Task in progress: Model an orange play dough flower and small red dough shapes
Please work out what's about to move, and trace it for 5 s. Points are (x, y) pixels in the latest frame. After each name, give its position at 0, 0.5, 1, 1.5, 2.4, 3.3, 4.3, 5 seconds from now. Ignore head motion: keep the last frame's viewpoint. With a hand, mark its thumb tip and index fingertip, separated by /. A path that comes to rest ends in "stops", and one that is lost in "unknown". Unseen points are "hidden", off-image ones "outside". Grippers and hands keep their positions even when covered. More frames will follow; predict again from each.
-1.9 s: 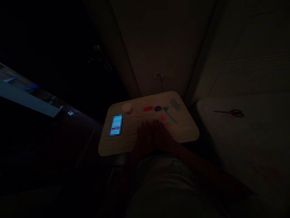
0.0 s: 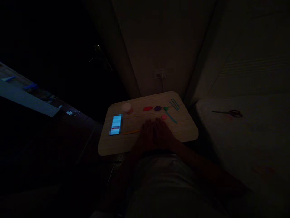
orange play dough: (138, 130) (138, 134) (139, 137) (139, 135) (138, 137) (141, 119) (140, 111) (140, 113)
left hand: (161, 144)/(155, 123) (164, 151)/(156, 127) (165, 154)/(157, 131) (163, 151)/(155, 129) (161, 152)/(155, 132) (139, 127)/(137, 124) (138, 113)/(140, 113) unknown
right hand: (153, 135)/(152, 123) (155, 141)/(154, 128) (157, 146)/(155, 131) (156, 144)/(155, 129) (158, 144)/(155, 132) (153, 122)/(152, 121) (150, 112)/(149, 109) (147, 113)/(150, 111)

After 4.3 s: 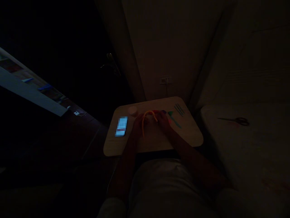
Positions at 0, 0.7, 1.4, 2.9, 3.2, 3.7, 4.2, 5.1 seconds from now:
orange play dough: (146, 114) (145, 116) (147, 120) (148, 122) (148, 122) stops
right hand: (155, 115)/(155, 113) (153, 116)/(155, 115) (154, 116)/(154, 113) (153, 116)/(151, 117) (150, 121)/(150, 119) (150, 121)/(150, 118) (150, 121)/(149, 120) (150, 122)/(148, 121)

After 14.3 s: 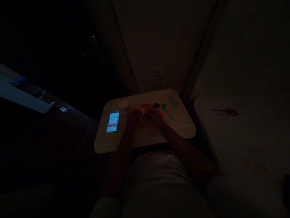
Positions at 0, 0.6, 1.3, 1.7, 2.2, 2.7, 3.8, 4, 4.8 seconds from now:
orange play dough: (143, 111) (142, 111) (140, 110) (139, 110) (137, 109) (138, 110) (143, 112) (142, 112) (141, 114)
left hand: (141, 111)/(139, 112) (143, 112)/(139, 110) (140, 111)/(137, 110) (138, 111)/(134, 109) (136, 110)/(133, 109) (137, 111)/(134, 110) (142, 114)/(139, 110) (142, 113)/(139, 111) (141, 112)/(139, 113)
right hand: (145, 110)/(144, 111) (143, 113)/(143, 111) (141, 118)/(141, 114) (142, 117)/(142, 111) (145, 115)/(141, 113) (145, 113)/(143, 111) (146, 111)/(143, 111) (145, 111)/(143, 112) (142, 116)/(142, 114)

